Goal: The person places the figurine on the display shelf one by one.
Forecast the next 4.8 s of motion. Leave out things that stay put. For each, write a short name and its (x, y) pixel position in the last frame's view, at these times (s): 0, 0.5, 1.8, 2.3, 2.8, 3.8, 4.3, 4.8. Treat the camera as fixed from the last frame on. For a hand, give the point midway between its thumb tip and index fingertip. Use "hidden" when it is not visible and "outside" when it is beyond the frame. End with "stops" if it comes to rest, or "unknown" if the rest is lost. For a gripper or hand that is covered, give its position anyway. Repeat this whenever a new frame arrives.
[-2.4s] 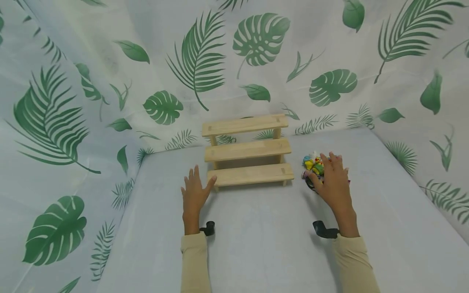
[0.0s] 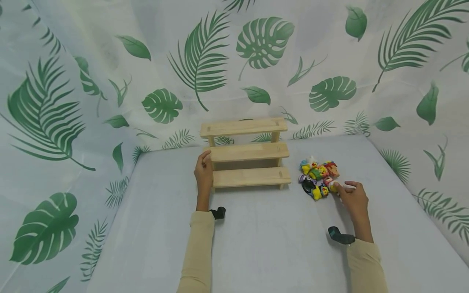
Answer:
pink bear figurine: (331, 184) (334, 189) (275, 132) (235, 121) (229, 120) (220, 118) stops
right hand: (349, 183) (344, 190) (278, 135) (242, 123) (236, 121) (228, 119) stops

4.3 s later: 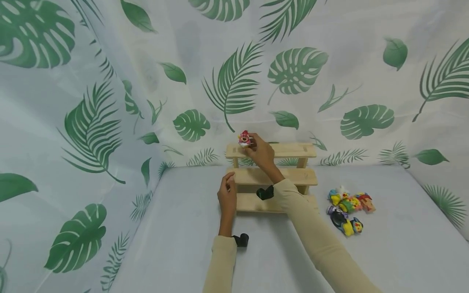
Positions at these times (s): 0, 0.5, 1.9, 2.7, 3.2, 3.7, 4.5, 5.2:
right hand: (253, 141) (253, 142) (253, 144) (257, 149) (285, 180) (352, 218) (357, 223) (360, 224)

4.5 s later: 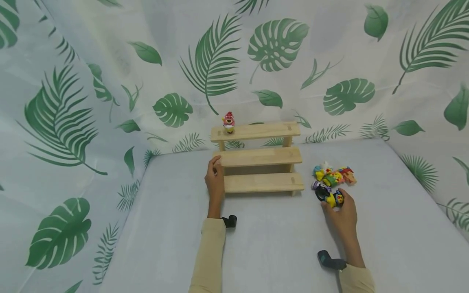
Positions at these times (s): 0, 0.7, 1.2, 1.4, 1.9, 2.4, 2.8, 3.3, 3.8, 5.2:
yellow Pikachu figurine with black hat: (335, 199) (339, 202) (343, 204) (343, 202) (346, 200) (346, 200) (341, 198) (338, 194) (337, 188) (275, 120)
right hand: (339, 196) (342, 196) (349, 198) (349, 196) (350, 195) (354, 194) (347, 195) (344, 193) (342, 187) (280, 122)

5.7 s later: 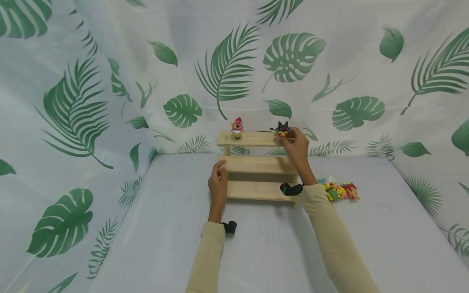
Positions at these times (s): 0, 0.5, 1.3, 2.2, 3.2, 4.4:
right hand: (289, 133) (288, 135) (288, 134) (288, 134) (288, 134) (305, 154)

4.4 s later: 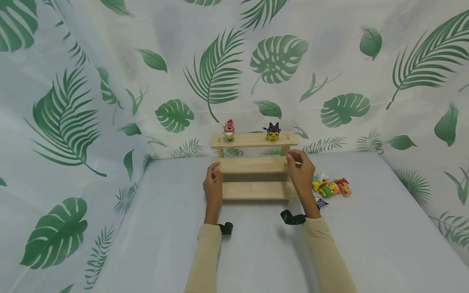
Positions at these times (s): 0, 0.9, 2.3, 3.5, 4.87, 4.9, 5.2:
purple and black Kuromi figurine: (322, 203) (322, 203) (317, 203) (327, 203) (325, 199) (323, 198) (311, 192)
right hand: (296, 152) (340, 199) (324, 203) (342, 199) (331, 198) (329, 197) (314, 192)

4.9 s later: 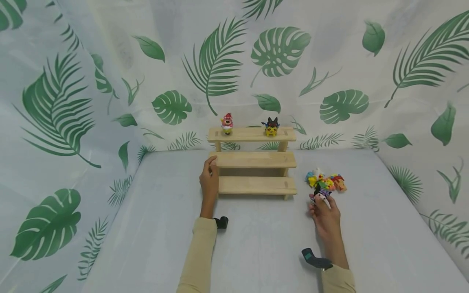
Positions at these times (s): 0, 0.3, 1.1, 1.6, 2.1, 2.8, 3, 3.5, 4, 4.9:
purple and black Kuromi figurine: (320, 194) (308, 188) (272, 168) (245, 157) (236, 156) (230, 152) stops
right hand: (325, 193) (310, 188) (276, 169) (250, 156) (242, 156) (238, 153) (237, 152) (238, 158) stops

